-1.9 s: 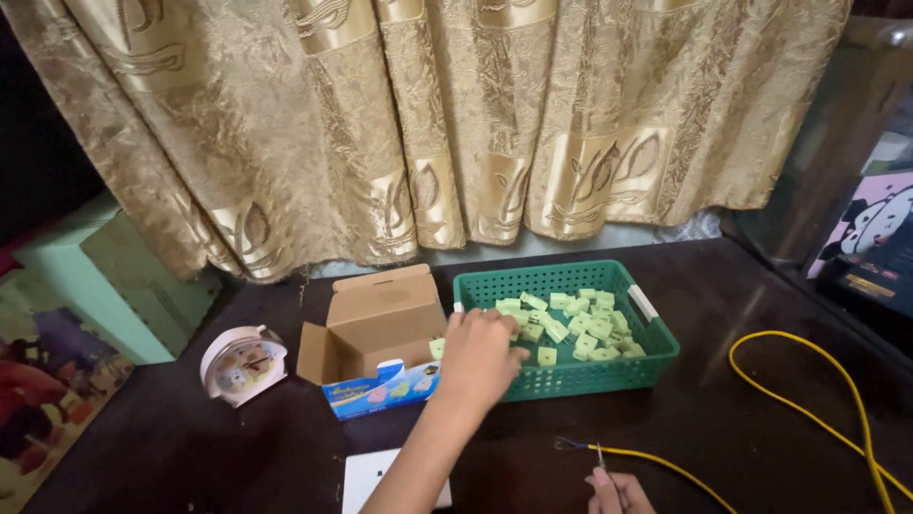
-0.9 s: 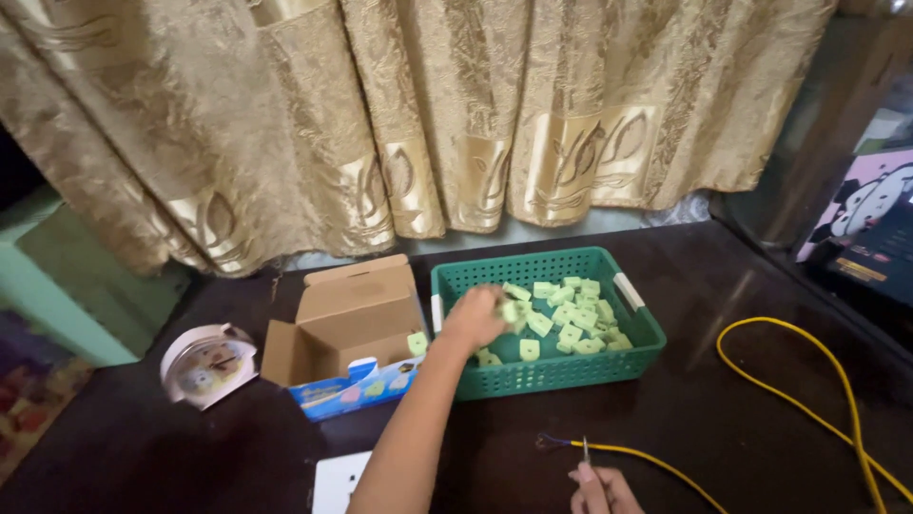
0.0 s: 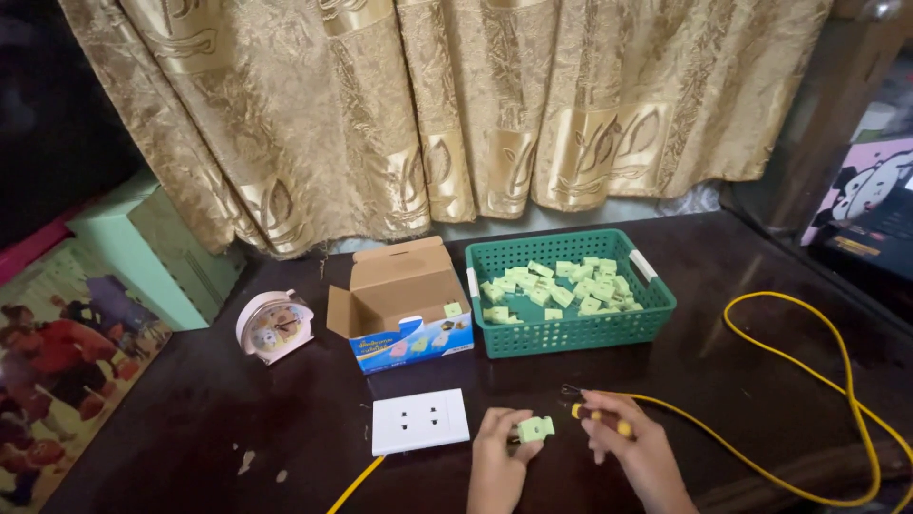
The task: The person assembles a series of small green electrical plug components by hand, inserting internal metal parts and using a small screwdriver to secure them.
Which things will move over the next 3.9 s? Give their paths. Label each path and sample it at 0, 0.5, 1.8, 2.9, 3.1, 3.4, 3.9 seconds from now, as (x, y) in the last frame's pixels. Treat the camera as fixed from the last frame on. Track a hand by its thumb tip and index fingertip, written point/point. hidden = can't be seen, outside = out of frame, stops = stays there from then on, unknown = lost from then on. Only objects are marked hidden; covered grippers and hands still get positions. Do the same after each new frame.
small green electrical plug: (535, 428) (545, 439) stops
small yellow and brown screwdriver: (601, 418) (571, 401) (539, 402) (542, 399) (545, 408) (547, 408) (575, 448)
right hand: (587, 426)/(585, 396) (573, 388)/(572, 380) (544, 379)/(520, 364) (547, 374)/(532, 361) (540, 377)/(546, 385) (550, 381)/(526, 387) (571, 446)/(586, 462)

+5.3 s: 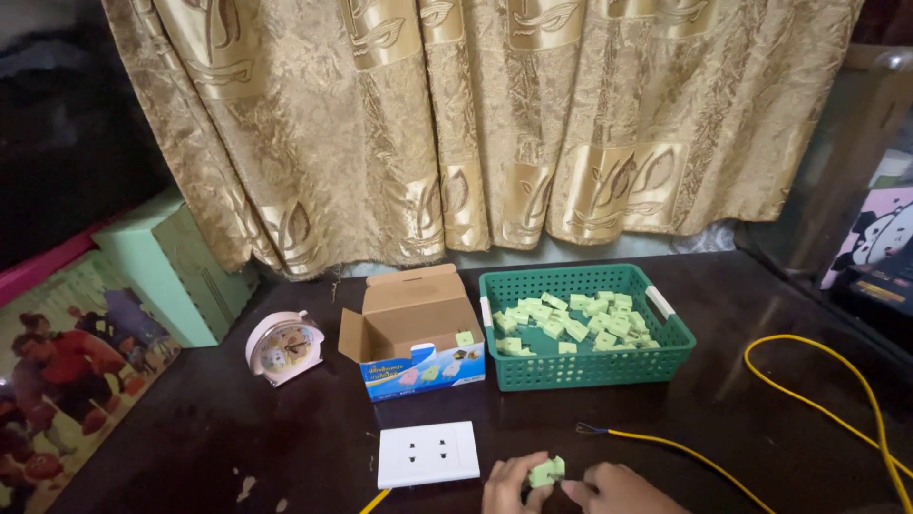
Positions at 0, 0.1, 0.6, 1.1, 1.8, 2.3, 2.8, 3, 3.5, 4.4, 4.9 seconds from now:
small yellow and brown screwdriver: (562, 483) (563, 485) (564, 484) (565, 482) (597, 512) (565, 483) (568, 484) (569, 485) (572, 486) (561, 488) (562, 480)
right hand: (559, 485)/(585, 513) (561, 494)/(584, 511) (576, 486)/(579, 480) (561, 487)/outside (557, 476)/outside (562, 493)/(578, 498) (565, 488)/(568, 487) (557, 492)/(573, 480) (550, 487)/(570, 510) (553, 499)/(569, 500) (560, 491)/(559, 474)

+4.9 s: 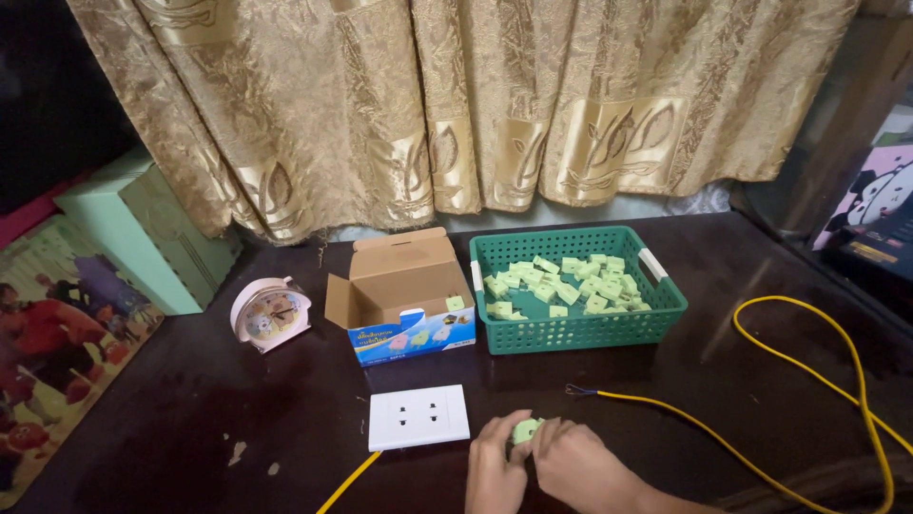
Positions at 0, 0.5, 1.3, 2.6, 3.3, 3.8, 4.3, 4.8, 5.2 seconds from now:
small green electrical plug: (525, 430) (522, 416) (520, 423) (542, 445) (545, 450) (541, 454) (543, 447) stops
small yellow and brown screwdriver: (554, 438) (556, 429) hidden (552, 408) (548, 417) (542, 418) (562, 418) stops
left hand: (522, 445)/(529, 413) (526, 428)/(518, 400) (517, 437)/(515, 409) (552, 461)/(538, 430) (556, 469)/(538, 436) (554, 470)/(538, 437) (552, 466)/(538, 436) (544, 460)/(532, 434) (542, 457)/(529, 432)
right hand: (552, 448)/(551, 432) (543, 435)/(564, 439) (557, 461)/(549, 442) (553, 389)/(539, 377) (536, 402)/(541, 399) (541, 396)/(518, 396) (556, 400)/(564, 400) (568, 409)/(553, 398) (563, 405)/(539, 389)

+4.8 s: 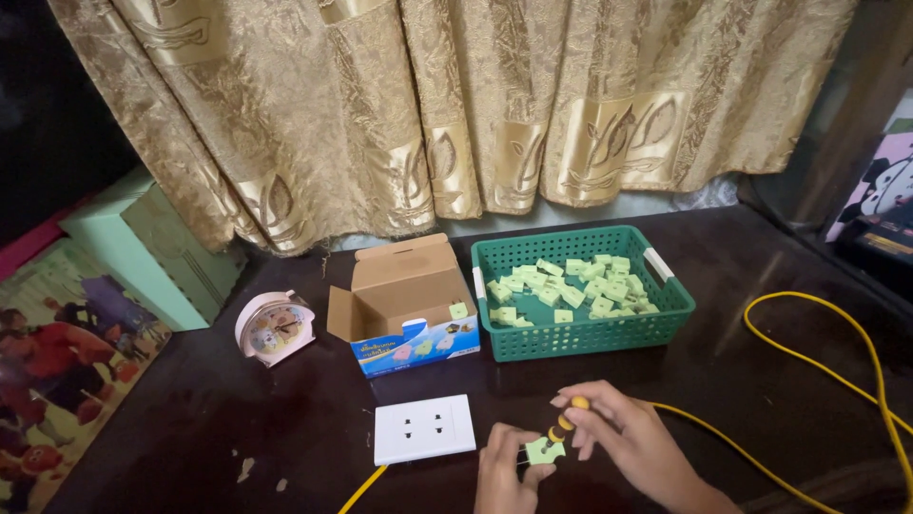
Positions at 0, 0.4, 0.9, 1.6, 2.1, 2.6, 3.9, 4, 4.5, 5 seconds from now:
small yellow and brown screwdriver: (564, 424) (558, 422) (548, 424) (549, 418) (554, 420) (574, 452) hidden hidden hidden hidden
right hand: (571, 414)/(556, 404) (565, 411)/(540, 395) (542, 410)/(540, 395) (548, 397)/(535, 399) (548, 401)/(545, 401) (567, 455)/(592, 480) (573, 455)/(581, 458) (562, 459)/(578, 451) (565, 453)/(578, 449) (574, 479)/(568, 460)

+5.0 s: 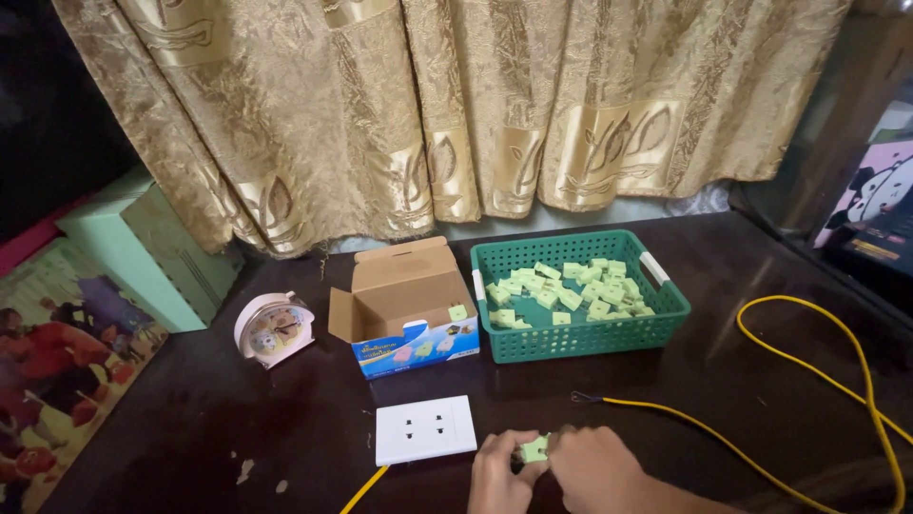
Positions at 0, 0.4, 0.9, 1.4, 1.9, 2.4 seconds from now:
right hand: (570, 482)/(563, 463) (561, 462)/(545, 447) (522, 400)/(541, 393) (535, 393)/(514, 360) (540, 385)/(517, 380) (548, 389)/(546, 390)

